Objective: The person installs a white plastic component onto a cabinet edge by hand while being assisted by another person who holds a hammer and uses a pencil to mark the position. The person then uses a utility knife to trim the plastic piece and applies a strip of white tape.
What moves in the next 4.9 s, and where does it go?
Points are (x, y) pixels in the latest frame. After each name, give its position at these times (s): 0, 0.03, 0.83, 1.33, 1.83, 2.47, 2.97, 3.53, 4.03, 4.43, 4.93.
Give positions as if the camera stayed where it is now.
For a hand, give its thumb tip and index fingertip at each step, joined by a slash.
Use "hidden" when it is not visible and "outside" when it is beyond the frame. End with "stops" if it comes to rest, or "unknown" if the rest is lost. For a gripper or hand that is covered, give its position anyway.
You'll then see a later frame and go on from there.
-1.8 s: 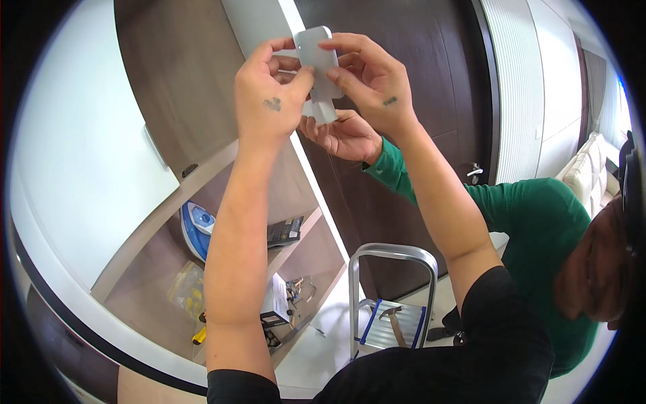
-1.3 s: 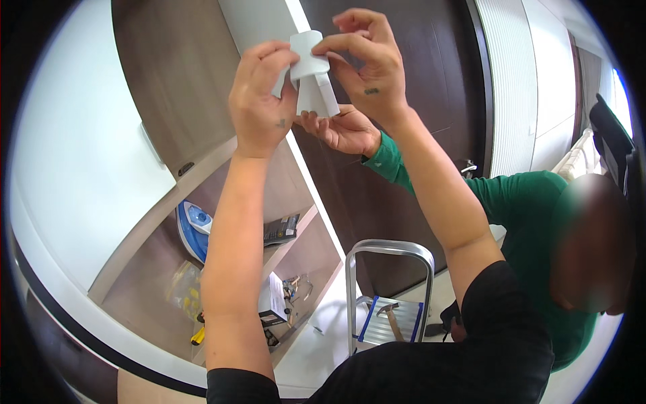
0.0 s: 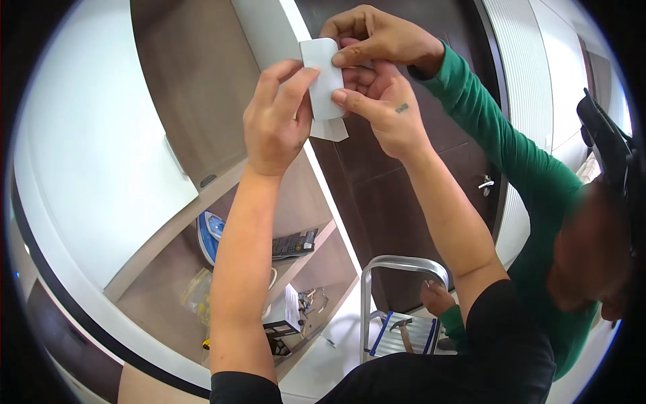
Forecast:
white rectangular handle piece: (323, 79) (324, 78) (326, 76) (308, 81) (290, 87) (289, 87) (333, 72) (320, 71) (318, 79) (309, 96) (286, 100)
left hand: (307, 86)/(317, 71) (307, 87)/(317, 71) (322, 92)/(298, 67) (328, 91)/(283, 62) (313, 94)/(273, 62) (305, 97)/(271, 63) (330, 96)/(314, 72) (304, 76)/(291, 61) (317, 45)/(298, 22) (294, 62)/(254, 30) (276, 66)/(248, 36)
right hand: (340, 89)/(343, 54) (341, 87)/(342, 55) (346, 76)/(330, 75) (324, 90)/(313, 92) (309, 94)/(304, 93) (305, 94)/(297, 91) (332, 88)/(333, 74) (326, 87)/(330, 71) (346, 94)/(353, 83) (375, 175)/(378, 175) (295, 103)/(292, 101)

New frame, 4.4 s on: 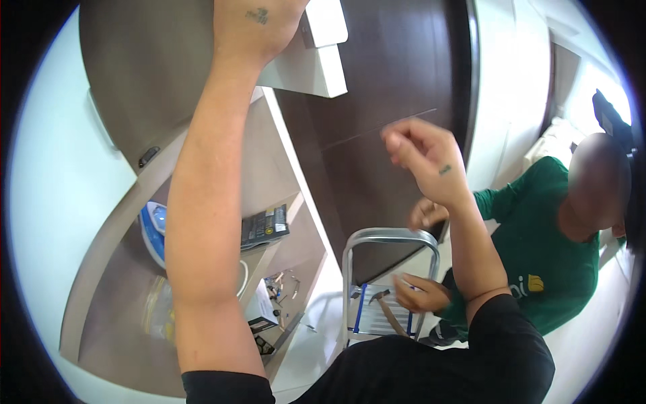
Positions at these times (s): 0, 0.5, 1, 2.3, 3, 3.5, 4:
white rectangular handle piece: (326, 20) (296, 17) (284, 29) (273, 16) (267, 19) (267, 23) hidden
left hand: outside outside outside outside outside/(233, 34) (69, 90)/(81, 94) (183, 309)/(175, 303)
right hand: (392, 135)/(388, 135) (317, 20)/(298, 24) (298, 26)/(293, 45) (277, 43)/(283, 45) (262, 48)/(266, 40) (262, 34)/(270, 25) (285, 35)/(291, 20)

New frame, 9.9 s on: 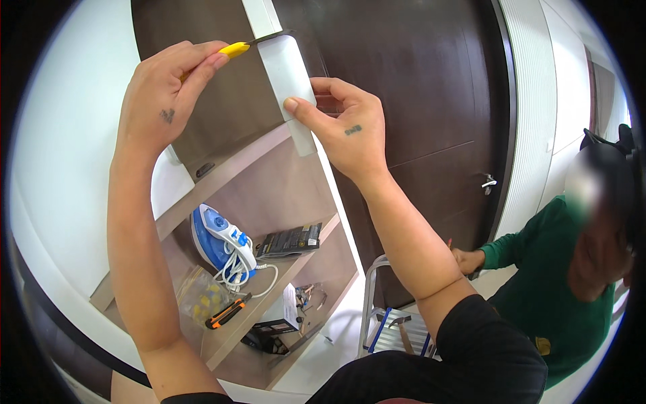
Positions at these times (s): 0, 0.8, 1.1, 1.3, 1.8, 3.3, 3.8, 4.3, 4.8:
white rectangular handle piece: (287, 77) (279, 78) (284, 76) (285, 73) (281, 74) (297, 57) (309, 52) stops
yellow utility knife: (231, 50) (221, 55) (225, 54) (225, 53) (221, 57) (137, 149) (221, 275) (220, 284) (226, 283)
left hand: (217, 58)/(221, 48) (209, 64)/(213, 53) (215, 65)/(216, 61) (216, 63)/(218, 59) (206, 66)/(208, 57) (120, 149)/(149, 135) (213, 275)/(225, 267) (212, 284)/(225, 276) (218, 284)/(229, 276)
right hand: (293, 103)/(303, 91) (281, 104)/(294, 93) (286, 102)/(299, 95) (287, 101)/(302, 96) (293, 102)/(301, 103) (287, 116)/(287, 108) (298, 123)/(299, 116) (317, 129)/(317, 124) (318, 128)/(316, 123)

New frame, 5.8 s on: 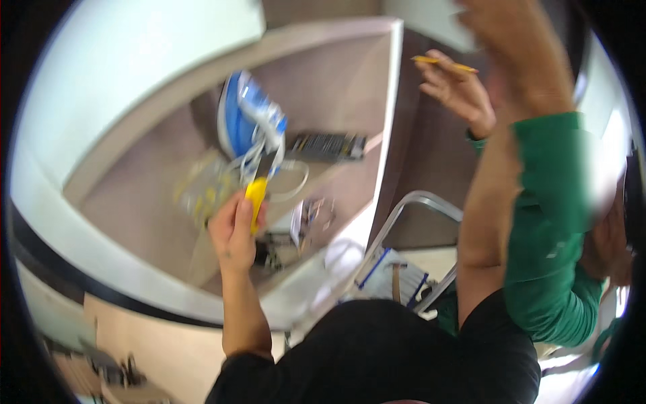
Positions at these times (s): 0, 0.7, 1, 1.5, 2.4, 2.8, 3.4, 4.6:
yellow utility knife: (255, 197) (280, 213) (290, 210) (219, 234) (251, 282) (285, 194) hidden hidden
wooden-handled hammer: (397, 280) (397, 280) (397, 280) (399, 277) (403, 273) (395, 276) (398, 301) (566, 62)
left hand: (244, 201)/(259, 201) (273, 211)/(286, 215) (280, 212)/(290, 219) (214, 238)/(222, 222) (247, 288)/(254, 280) (293, 203)/(301, 171) unknown
right hand: (456, 23)/(450, 10) (488, 100)/(504, 96) (392, 222)/(396, 211) (357, 280)/(354, 263) (380, 286)/(388, 280) (389, 287)/(398, 282) (385, 304)/(389, 301) unknown

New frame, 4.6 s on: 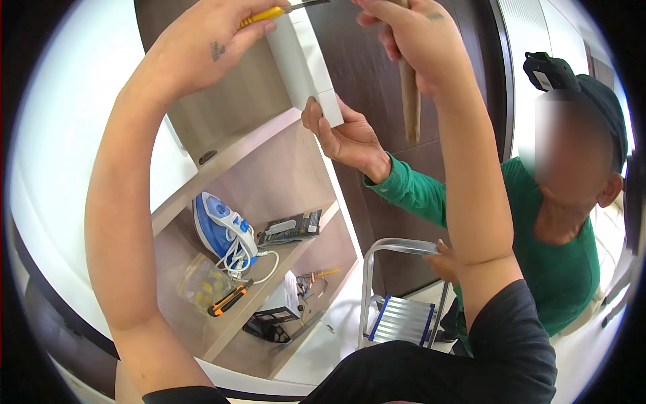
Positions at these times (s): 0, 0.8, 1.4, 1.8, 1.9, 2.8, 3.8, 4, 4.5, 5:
yellow utility knife: (264, 15) (268, 26) (258, 31) (255, 30) stops
wooden-handled hammer: (408, 66) (369, 55) (357, 62) (354, 65) (352, 64) (354, 72) (354, 71) (358, 72) (393, 94) (361, 38)
left hand: (269, 27)/(273, 16) (271, 34)/(273, 25) (266, 40)/(266, 34) (260, 41)/(260, 34) (265, 39)/(265, 31) (273, 41)/(273, 30) (264, 42)/(263, 37) (253, 43)/(250, 45) (254, 44)/(242, 48) (252, 47)/(244, 47)
right hand: outside/(363, 12) (313, 11)/(310, 24) (306, 15)/(302, 24) (304, 17)/(300, 25) (304, 17)/(300, 25) (306, 14)/(302, 23) (304, 7)/(309, 28) (307, 3)/(314, 26) (363, 13)/(370, 38) (321, 31)/(341, 26)

